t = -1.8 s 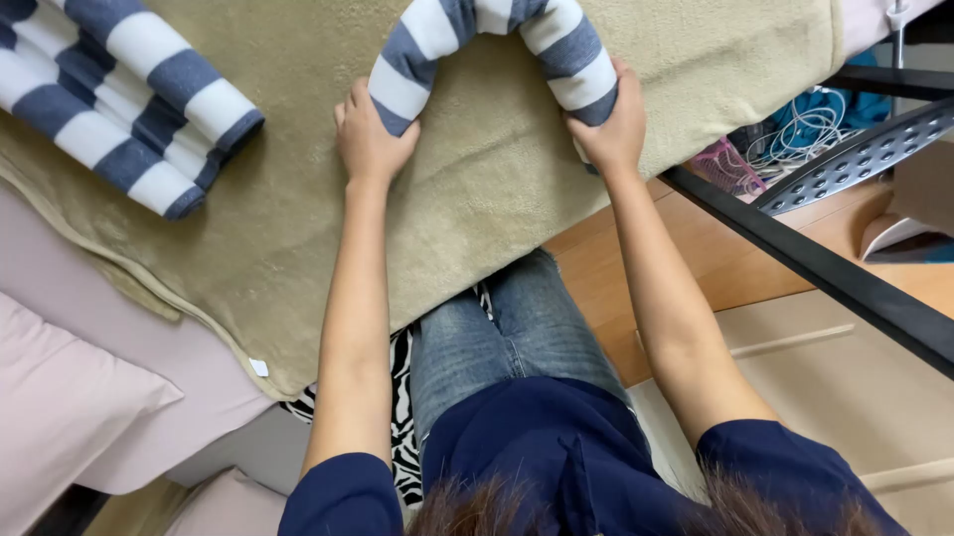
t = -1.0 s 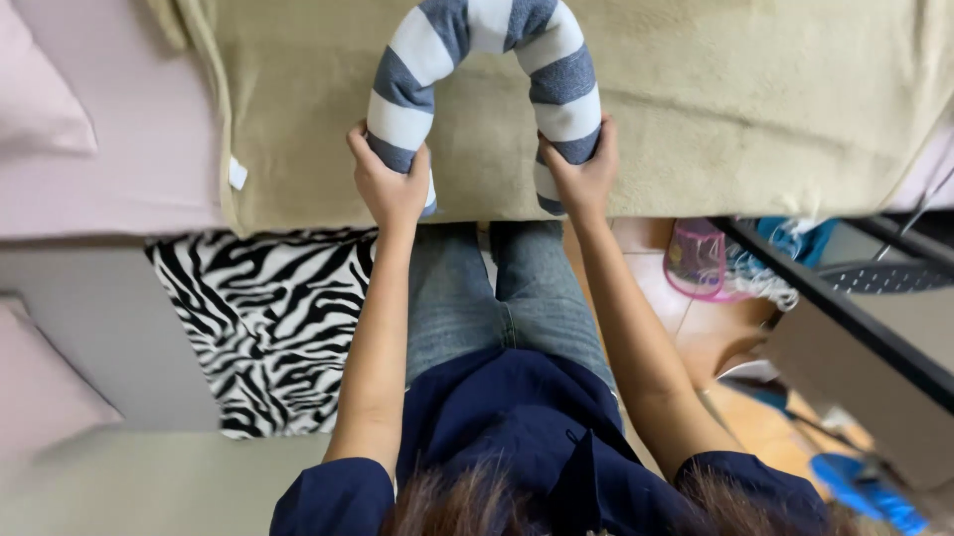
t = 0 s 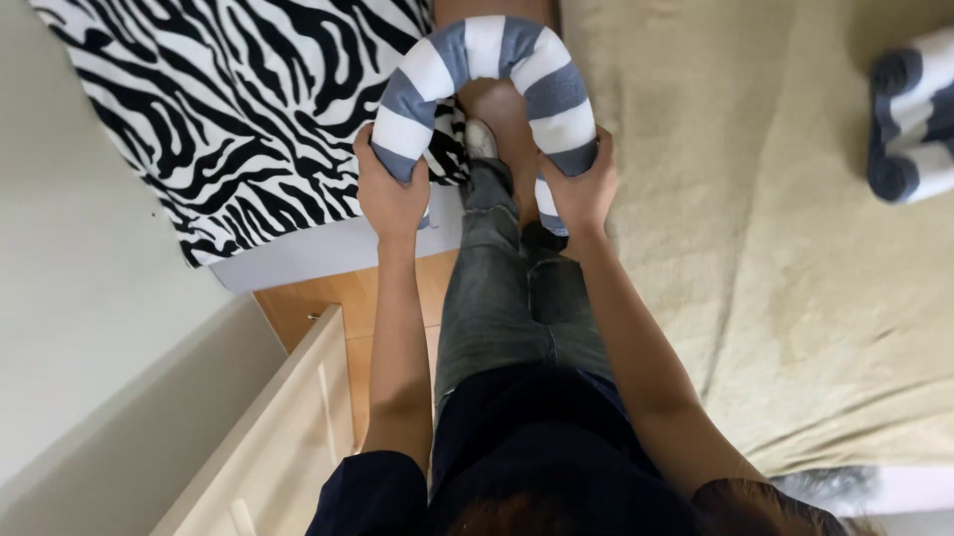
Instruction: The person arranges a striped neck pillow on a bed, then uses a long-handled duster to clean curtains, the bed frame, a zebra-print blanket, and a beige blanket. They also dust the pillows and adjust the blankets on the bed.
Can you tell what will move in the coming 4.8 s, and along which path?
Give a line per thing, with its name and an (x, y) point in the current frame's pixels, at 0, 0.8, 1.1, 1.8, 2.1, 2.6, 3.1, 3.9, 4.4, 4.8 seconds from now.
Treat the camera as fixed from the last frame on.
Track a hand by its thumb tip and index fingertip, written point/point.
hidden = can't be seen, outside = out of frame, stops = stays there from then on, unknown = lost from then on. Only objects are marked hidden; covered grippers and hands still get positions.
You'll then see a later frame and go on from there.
blue-and-white striped U-shaped neck pillow: (484, 48) outside outside outside outside outside outside outside outside outside
left hand: (417, 158)/(369, 122) outside outside outside outside outside outside outside outside outside
right hand: (543, 153)/(587, 123) outside outside outside outside outside outside outside outside outside

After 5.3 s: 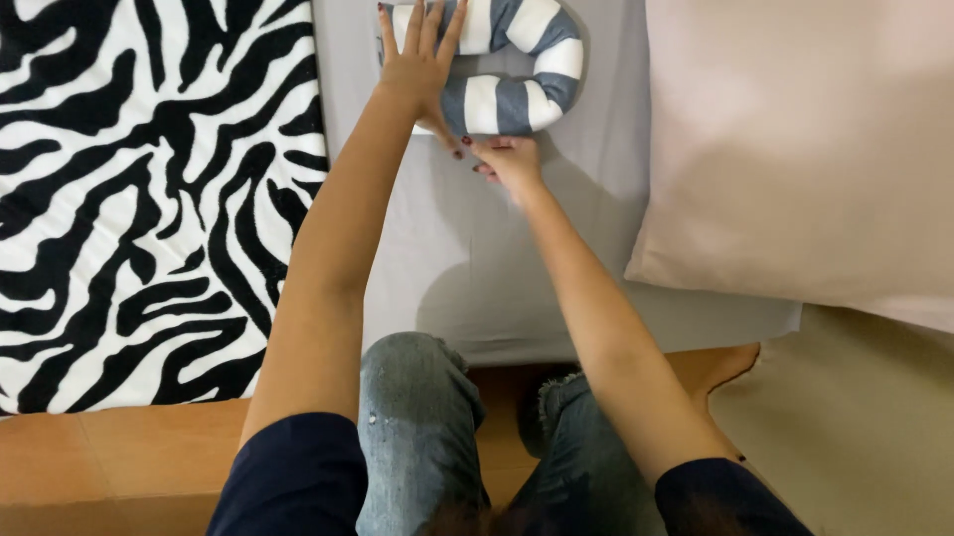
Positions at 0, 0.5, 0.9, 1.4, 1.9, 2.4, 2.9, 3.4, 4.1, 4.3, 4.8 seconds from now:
blue-and-white striped U-shaped neck pillow: (558, 63) (540, 64) (540, 65) (537, 51) (530, 103) stops
left hand: (450, 158)/(460, 10) (399, 82)/(440, 10) (446, 145)/(408, 12) (399, 98)/(341, 121) (400, 184)/(329, 192) (427, 476)/(265, 410) outside outside unknown
right hand: (471, 144)/(482, 148) (535, 90)/(567, 58) (556, 71)/(588, 42) (544, 73)/(578, 48) (583, 157)/(613, 135) outside/(402, 432) unknown

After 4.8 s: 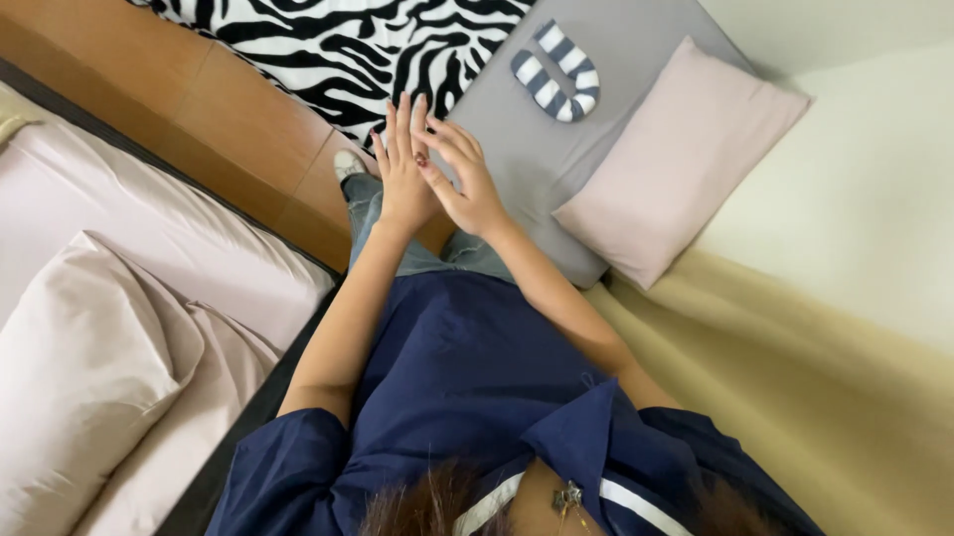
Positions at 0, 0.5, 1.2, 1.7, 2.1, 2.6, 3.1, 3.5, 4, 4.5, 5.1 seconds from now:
left hand: (449, 164)/(420, 105) (271, 47)/outside (74, 87)/outside outside outside outside unknown
right hand: (422, 168)/(418, 135) (173, 55)/outside outside outside outside outside outside outside outside outside outside

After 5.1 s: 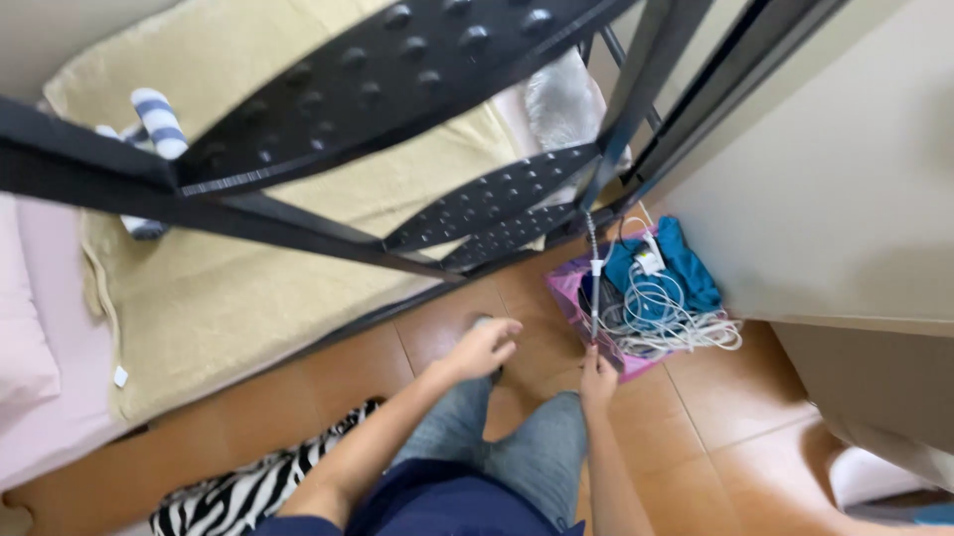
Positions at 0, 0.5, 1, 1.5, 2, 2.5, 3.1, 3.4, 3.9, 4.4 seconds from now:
long-handled gray fluffy duster: (569, 134) (633, 294) (558, 395) (355, 533) outside outside outside outside outside outside
left hand: (514, 347)/(519, 327) (629, 353)/(603, 328) (586, 389)/(596, 388) (413, 457)/(431, 462) outside outside outside outside outside outside
right hand: (592, 345)/(582, 365) (698, 526)/outside outside outside outside outside outside outside outside outside

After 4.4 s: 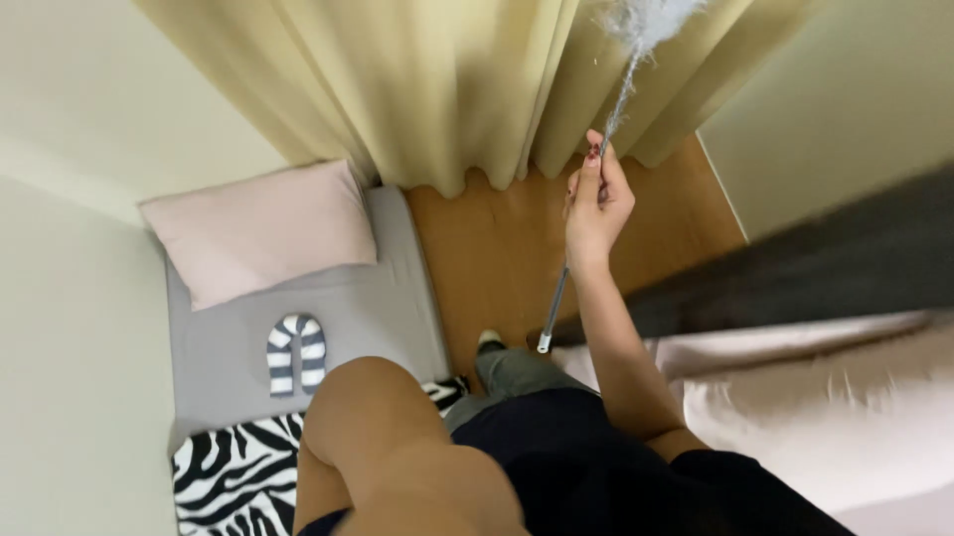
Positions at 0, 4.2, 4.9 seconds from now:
long-handled gray fluffy duster: (638, 45) outside outside
right hand: (590, 158)/(587, 134) outside outside

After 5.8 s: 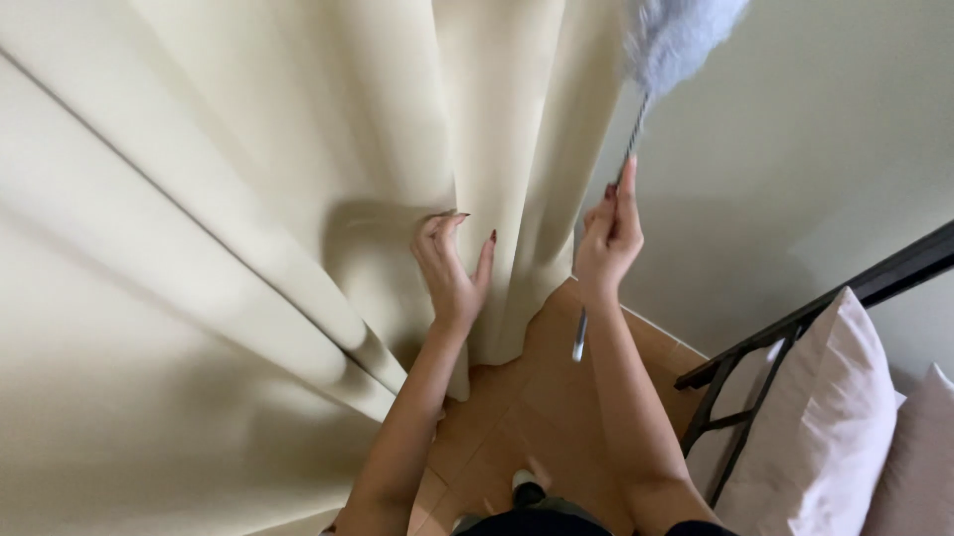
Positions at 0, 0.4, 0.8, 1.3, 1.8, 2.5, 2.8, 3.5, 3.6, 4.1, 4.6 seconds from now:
long-handled gray fluffy duster: (666, 52) (522, 345) (601, 108) (501, 425) (473, 258) (522, 343) (532, 297) (547, 347) (656, 268) outside outside
beige curtain: (358, 194) (358, 194) (358, 194) (282, 280) (283, 310) (289, 358) (281, 350) (263, 267) (267, 260) (371, 185) (371, 185)
left hand: (493, 240)/(460, 216) (488, 327)/(468, 302) (341, 304)/(230, 314) (292, 316)/(255, 290) (288, 329)/(298, 318) (280, 356)/(292, 337) (284, 353)/(296, 333) (261, 341)/(279, 338) (259, 338)/(275, 334) (361, 345)/(264, 367) (580, 286)/(564, 249)
right hand: (608, 199)/(631, 163) (539, 368)/(541, 376) (559, 238)/(571, 205) (491, 435)/(502, 427) (433, 393)/(445, 363) (496, 412)/(509, 381) (497, 358)/(518, 332) (539, 416)/(547, 397) (610, 387)/(625, 353) outside outside

